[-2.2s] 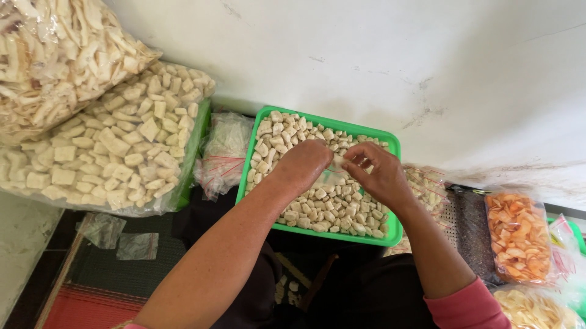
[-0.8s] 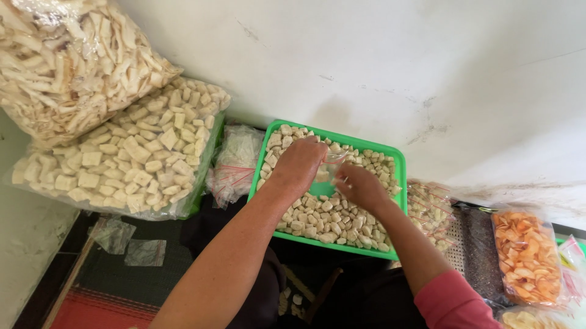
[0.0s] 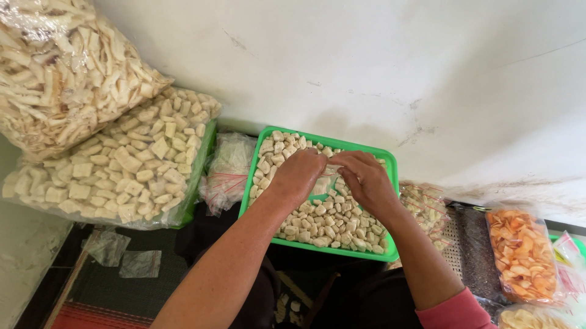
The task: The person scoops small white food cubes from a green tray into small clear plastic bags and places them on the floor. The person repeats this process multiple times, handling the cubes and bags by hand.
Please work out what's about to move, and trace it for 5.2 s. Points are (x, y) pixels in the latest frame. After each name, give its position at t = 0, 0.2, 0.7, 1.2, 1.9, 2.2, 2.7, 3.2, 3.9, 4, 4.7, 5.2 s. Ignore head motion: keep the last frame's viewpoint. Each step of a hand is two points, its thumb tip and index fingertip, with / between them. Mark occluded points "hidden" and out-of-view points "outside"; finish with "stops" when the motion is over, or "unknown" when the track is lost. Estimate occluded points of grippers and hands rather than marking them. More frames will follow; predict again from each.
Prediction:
small clear zip bag with white cubes: (327, 179) (328, 176) (331, 174) (326, 175) (329, 174) (327, 169) (326, 170) (329, 175) (326, 169) (324, 168) (321, 168) (322, 178)
left hand: (313, 175)/(316, 177) (314, 172)/(316, 175) (319, 172)/(317, 176) (316, 173)/(311, 176) (316, 173)/(315, 177) (318, 171)/(314, 173) (315, 173)/(312, 174) (317, 171)/(314, 173) (311, 172)/(312, 167) (310, 169)/(311, 164) (310, 169)/(310, 166) (314, 176)/(315, 170)
right hand: (339, 168)/(329, 160) (341, 174)/(340, 152) (327, 196)/(336, 191) (349, 165)/(348, 158) (366, 156)/(355, 152) (340, 200)/(335, 195) (332, 202)/(332, 200) (346, 163)/(350, 155) (361, 152)/(352, 151) (345, 170)/(340, 169) (331, 188)/(326, 185) (329, 168)/(335, 159)

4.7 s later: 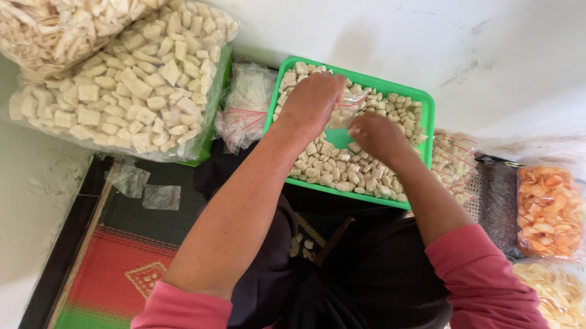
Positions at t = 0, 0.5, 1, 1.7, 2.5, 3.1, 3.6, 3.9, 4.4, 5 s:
small clear zip bag with white cubes: (346, 109) (346, 120) (346, 127) (349, 112) (346, 115) (348, 122) (351, 112) (349, 113) (346, 117) (348, 127)
left hand: (333, 109)/(333, 105) (337, 117)/(339, 111) (337, 118)/(344, 111) (333, 113)/(336, 107) (326, 107)/(338, 106) (335, 110)/(342, 113) (330, 104)/(339, 106) (329, 107)/(339, 106) (330, 106)/(338, 109) (340, 109)/(345, 113)
right hand: (352, 134)/(348, 130) (357, 108)/(365, 97) (359, 113)/(353, 108) (373, 124)/(365, 123) (380, 104)/(382, 91) (365, 109)/(356, 107) (382, 107)/(376, 102) (353, 150)/(349, 146) (365, 117)/(368, 107) (360, 111)/(351, 106)

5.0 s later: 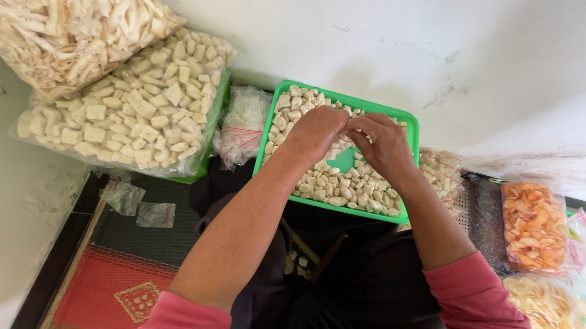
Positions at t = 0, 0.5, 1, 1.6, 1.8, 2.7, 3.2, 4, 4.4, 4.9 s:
small clear zip bag with white cubes: (340, 145) (340, 130) (336, 134) (339, 144) stops
left hand: (331, 129)/(337, 133) (321, 124)/(330, 125) (318, 124)/(328, 124) (327, 132)/(330, 136) (328, 134)/(330, 137) (327, 134)/(331, 137) (327, 135)/(331, 136) (343, 135)/(335, 134) (341, 134)/(334, 134) (326, 132)/(330, 134)
right hand: (350, 131)/(342, 127) (352, 156)/(346, 152) (351, 150)/(349, 144) (351, 132)/(345, 123) (349, 134)/(344, 125) (358, 132)/(348, 132) (356, 135)/(343, 132) (349, 143)/(340, 136) (348, 141)/(337, 135) (354, 134)/(351, 135)

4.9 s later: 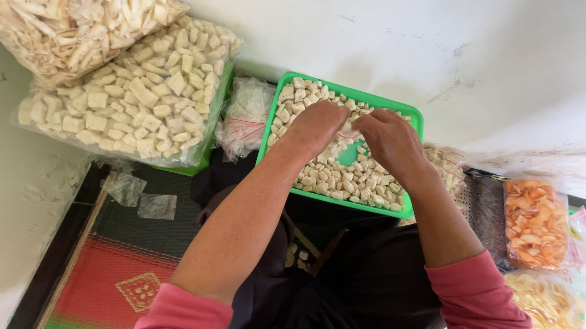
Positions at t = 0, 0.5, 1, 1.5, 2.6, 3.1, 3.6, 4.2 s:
small clear zip bag with white cubes: (341, 142) (336, 152) (338, 145) (341, 144) (335, 150) (333, 146) (335, 151) (386, 157)
left hand: (331, 126)/(335, 128) (334, 136)/(335, 138) (339, 135)/(340, 133) (345, 132)/(343, 126) (339, 137)/(344, 126) (341, 132)/(340, 130) (343, 135)/(341, 133) (360, 141)/(358, 137)
right hand: (360, 129)/(356, 130) (349, 139)/(345, 140) (357, 133)/(359, 114) (350, 144)/(351, 134) (350, 135)/(348, 132) (359, 140)/(358, 132) (357, 137)/(357, 132) (395, 139)/(396, 140)

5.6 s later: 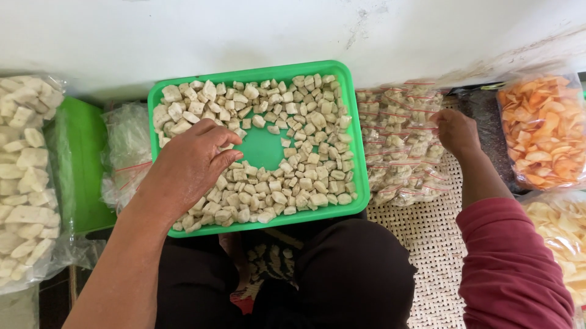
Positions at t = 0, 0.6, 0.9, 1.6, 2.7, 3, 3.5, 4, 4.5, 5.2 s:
small empty clear zip bag: hidden hidden hidden (170, 159) (236, 108) (262, 87) (266, 112) (266, 110) (268, 141) (259, 146)
left hand: (237, 153)/(238, 144) (283, 132)/(281, 118) (317, 112)/(333, 129) (236, 116)/(280, 133) (242, 115)/(228, 8) (242, 71)/(245, 46) (252, 124)/(261, 94) (246, 129)/(246, 107) (262, 153)/(262, 126) (272, 160)/(257, 156)
right hand: (438, 125)/(430, 122) (431, 58)/(409, 60) (213, 90)/(198, 91) (154, 153)/(162, 141) (256, 17)/(243, 45) (298, 42)/(289, 39) (286, 93)/(284, 80) (294, 97)/(293, 91) (287, 127)/(283, 122) (272, 147)/(258, 140)

